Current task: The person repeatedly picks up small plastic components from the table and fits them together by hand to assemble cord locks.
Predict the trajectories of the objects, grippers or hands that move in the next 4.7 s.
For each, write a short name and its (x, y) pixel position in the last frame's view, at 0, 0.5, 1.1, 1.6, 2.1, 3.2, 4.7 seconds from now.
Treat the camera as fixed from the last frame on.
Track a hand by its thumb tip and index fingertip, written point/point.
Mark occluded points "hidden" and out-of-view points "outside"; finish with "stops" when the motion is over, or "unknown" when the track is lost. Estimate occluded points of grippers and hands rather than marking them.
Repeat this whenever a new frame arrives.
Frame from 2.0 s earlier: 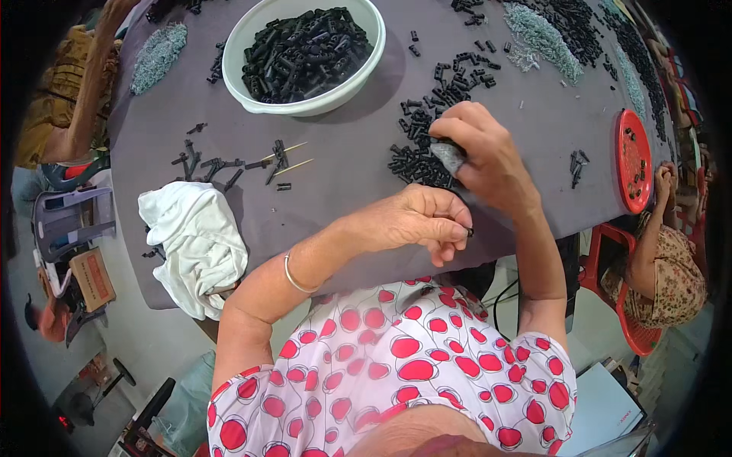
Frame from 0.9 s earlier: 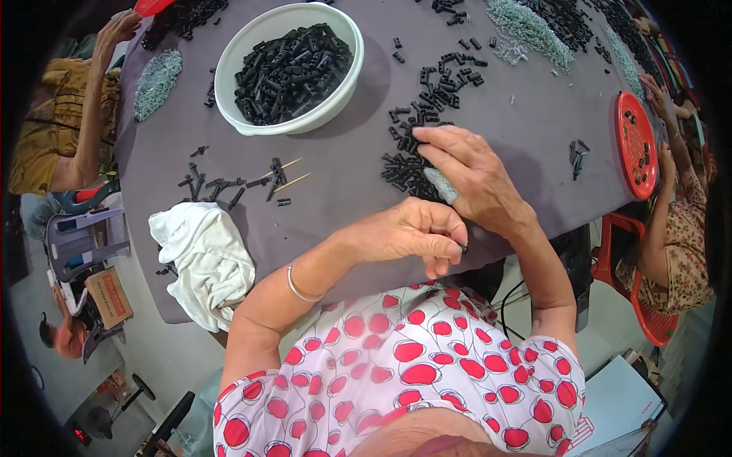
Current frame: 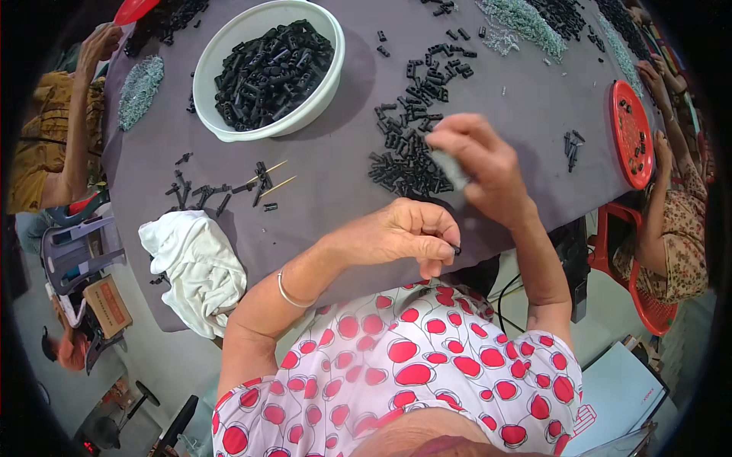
black cord lock plunger: (457, 250) (452, 248) (454, 211) (448, 186) (444, 182) (440, 189) (441, 177)
black cord lock barrel: hidden hidden hidden (465, 183) (457, 179) (445, 190) (446, 179)
left hand: (448, 251)/(450, 251) (445, 248)/(445, 249) (439, 210)/(451, 209) (431, 185)/(442, 181) (431, 183)/(436, 176) (430, 187)/(436, 189) (421, 179)/(444, 181)
right hand: (452, 156)/(440, 137) (478, 139)/(471, 120) (481, 143)/(480, 131) (478, 188)/(476, 165) (470, 192)/(469, 169) (464, 198)/(454, 181) (426, 193)/(450, 166)

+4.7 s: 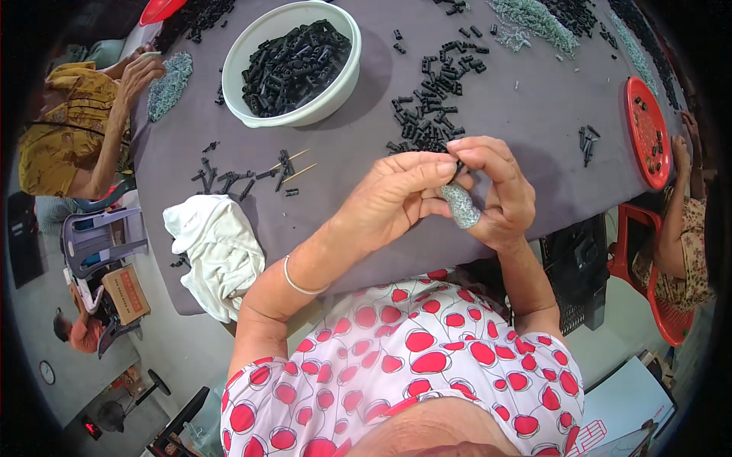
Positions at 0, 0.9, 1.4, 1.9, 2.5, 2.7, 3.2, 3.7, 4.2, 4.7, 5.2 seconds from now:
black cord lock plunger: (456, 165) (445, 164) (435, 151) (457, 169) (295, 58) hidden hidden hidden hidden hidden hidden
black cord lock barrel: (461, 167) (449, 175) (460, 168) (462, 179) (300, 56) hidden hidden hidden hidden hidden hidden
left hand: (437, 166)/(459, 169) (442, 166)/(443, 165) (422, 150)/(428, 151) (450, 175)/(448, 172) (296, 69)/(284, 59) (307, 74)/(297, 63) (401, 139)/(402, 128) (388, 127)/(391, 101) (397, 138)/(401, 97) (427, 166)/(424, 120) (431, 154)/(427, 120)
right hand: (443, 182)/(464, 153) (438, 183)/(448, 148) (454, 174)/(463, 149) (445, 187)/(459, 161) (441, 132)/(441, 93) (449, 163)/(445, 120) (492, 141)/(482, 110) (416, 187)/(412, 140) (466, 169)/(469, 123) (457, 135)/(454, 92) (456, 138)/(451, 98)

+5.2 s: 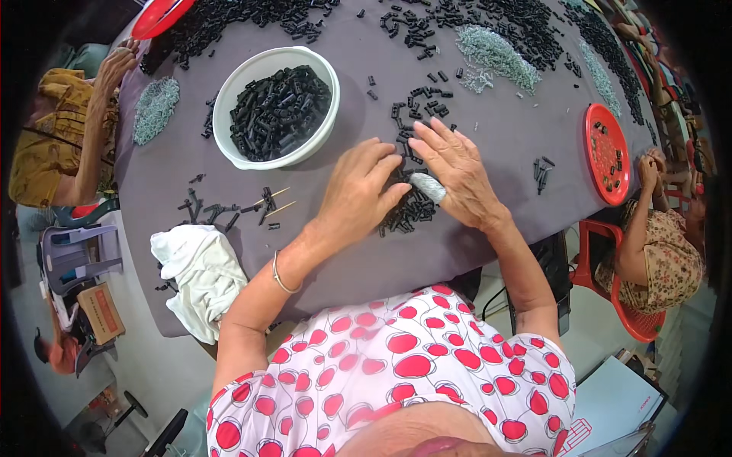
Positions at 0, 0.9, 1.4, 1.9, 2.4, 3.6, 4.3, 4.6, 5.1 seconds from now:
black cord lock plunger: hidden hidden (406, 189) (390, 174) (391, 172) (384, 176) (386, 177) (396, 180) (401, 182)
left hand: (397, 190)/(394, 160) (406, 209)/(407, 185) (397, 201)/(397, 185) (382, 180)/(384, 168) (381, 182)/(384, 169) (373, 179)/(379, 170) (376, 183)/(380, 168) (384, 185)/(389, 173) (388, 187)/(395, 180)
right hand: (421, 175)/(417, 139) (485, 146)/(479, 122) (442, 140)/(430, 120) (427, 142)/(415, 121) (423, 165)/(415, 149) (478, 137)/(480, 128) (478, 136)/(479, 125) (435, 182)/(429, 168) (426, 192)/(413, 171)

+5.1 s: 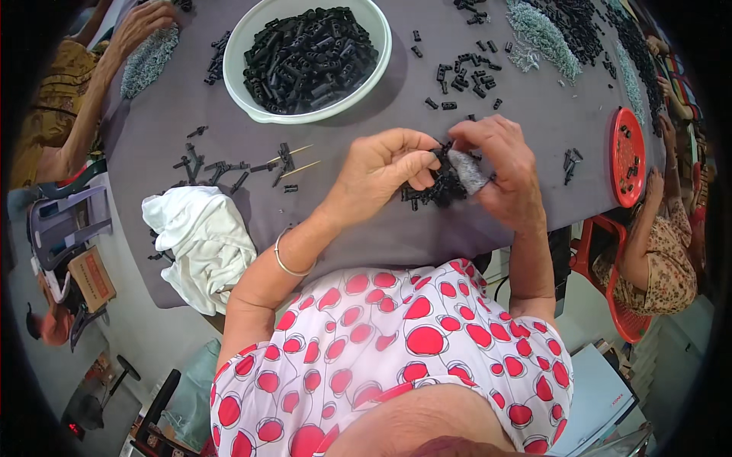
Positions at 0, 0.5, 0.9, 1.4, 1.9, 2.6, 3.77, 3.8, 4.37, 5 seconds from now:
black cord lock plunger: (439, 152) (445, 192) (453, 208) (454, 192) (443, 156) (440, 157) (422, 142) (423, 141) (434, 155) (427, 160)
black cord lock barrel: hidden hidden hidden hidden (459, 150) (452, 148) (429, 143) (430, 141) (437, 156) (431, 164)
left hand: (425, 155)/(431, 148) (438, 189)/(448, 188) (441, 201)/(448, 206) (443, 186)/(449, 194) (431, 157)/(440, 157) (432, 165)/(436, 158) (412, 145)/(419, 143) (410, 143)/(421, 142) (419, 151)/(434, 151) (419, 157)/(427, 160)
right hand: (465, 166)/(457, 143) (452, 204)/(450, 179) (464, 138)/(458, 113) (444, 113)/(436, 98) (471, 162)/(473, 143) (466, 173)/(463, 149) (443, 174)/(439, 137) (444, 178)/(440, 136) (441, 182)/(443, 139) (429, 185)/(432, 143)

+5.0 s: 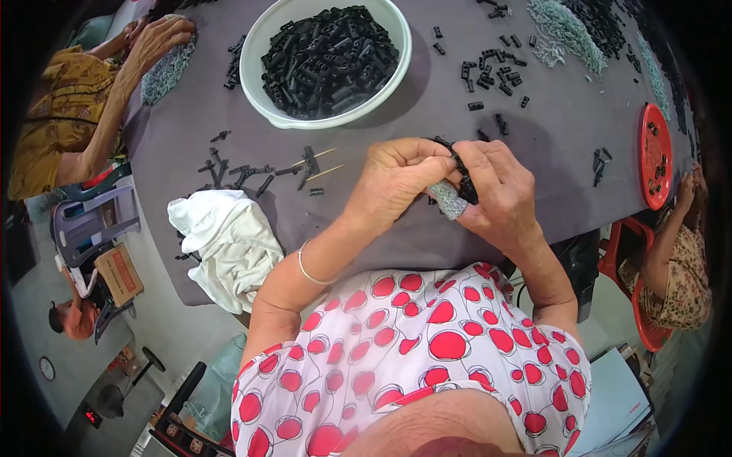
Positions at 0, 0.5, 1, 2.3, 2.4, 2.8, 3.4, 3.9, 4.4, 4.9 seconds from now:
black cord lock plunger: (455, 162) (445, 153) (432, 141) (463, 170) (468, 172) (419, 116) hidden hidden hidden hidden
black cord lock barrel: (460, 167) (458, 167) (499, 157) (469, 177) (471, 183) (426, 116) hidden hidden hidden hidden
left hand: (447, 160)/(455, 162) (434, 150)/(445, 153) (419, 143)/(429, 132) (455, 170)/(454, 169) (460, 174)/(455, 173) (413, 124)/(399, 116) (378, 71)/(369, 59) (451, 168)/(453, 149) (463, 143)/(474, 132) (468, 170)/(480, 163)
right hand: (457, 187)/(460, 145) (460, 183)/(465, 149) (480, 164)/(503, 148) (464, 184)/(475, 166) (466, 188)/(473, 165) (501, 168)/(511, 128) (526, 150)/(521, 121) (531, 151)/(523, 122) (502, 152)/(494, 125) (516, 161)/(507, 131)

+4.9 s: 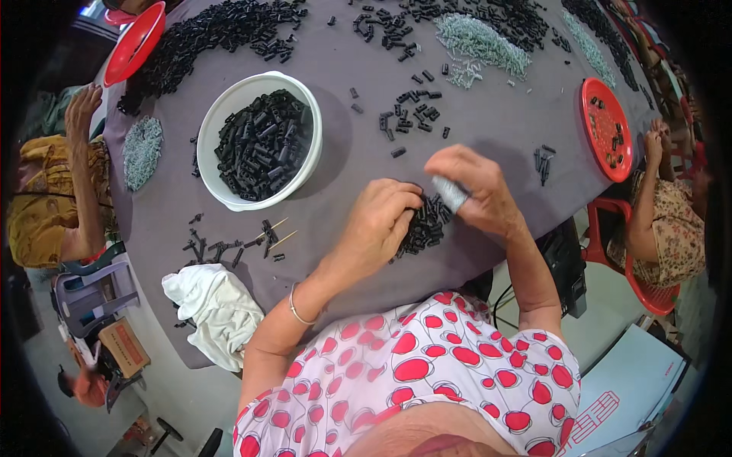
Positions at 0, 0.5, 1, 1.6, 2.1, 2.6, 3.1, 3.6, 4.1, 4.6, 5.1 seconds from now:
black cord lock barrel: hidden hidden hidden hidden hidden hidden hidden hidden (433, 121) (397, 199) hidden
left hand: (405, 212)/(412, 203) (401, 220)/(399, 205) (393, 219)/(393, 208) (390, 218)/(391, 209) (396, 223)/(400, 203) (406, 227)/(408, 195) (400, 225)/(400, 191) (381, 207)/(384, 186) (379, 204)/(382, 187) (382, 205)/(389, 188) (373, 197)/(375, 185)
right hand: (450, 190)/(432, 166) (403, 167)/(401, 124) (466, 93)/(449, 65) (412, 144)/(407, 111) (461, 94)/(449, 70) (457, 119)/(435, 99) (468, 129)/(452, 112) (457, 108)/(452, 98) (443, 135)/(444, 120) (404, 211)/(404, 194) (465, 142)/(464, 131)

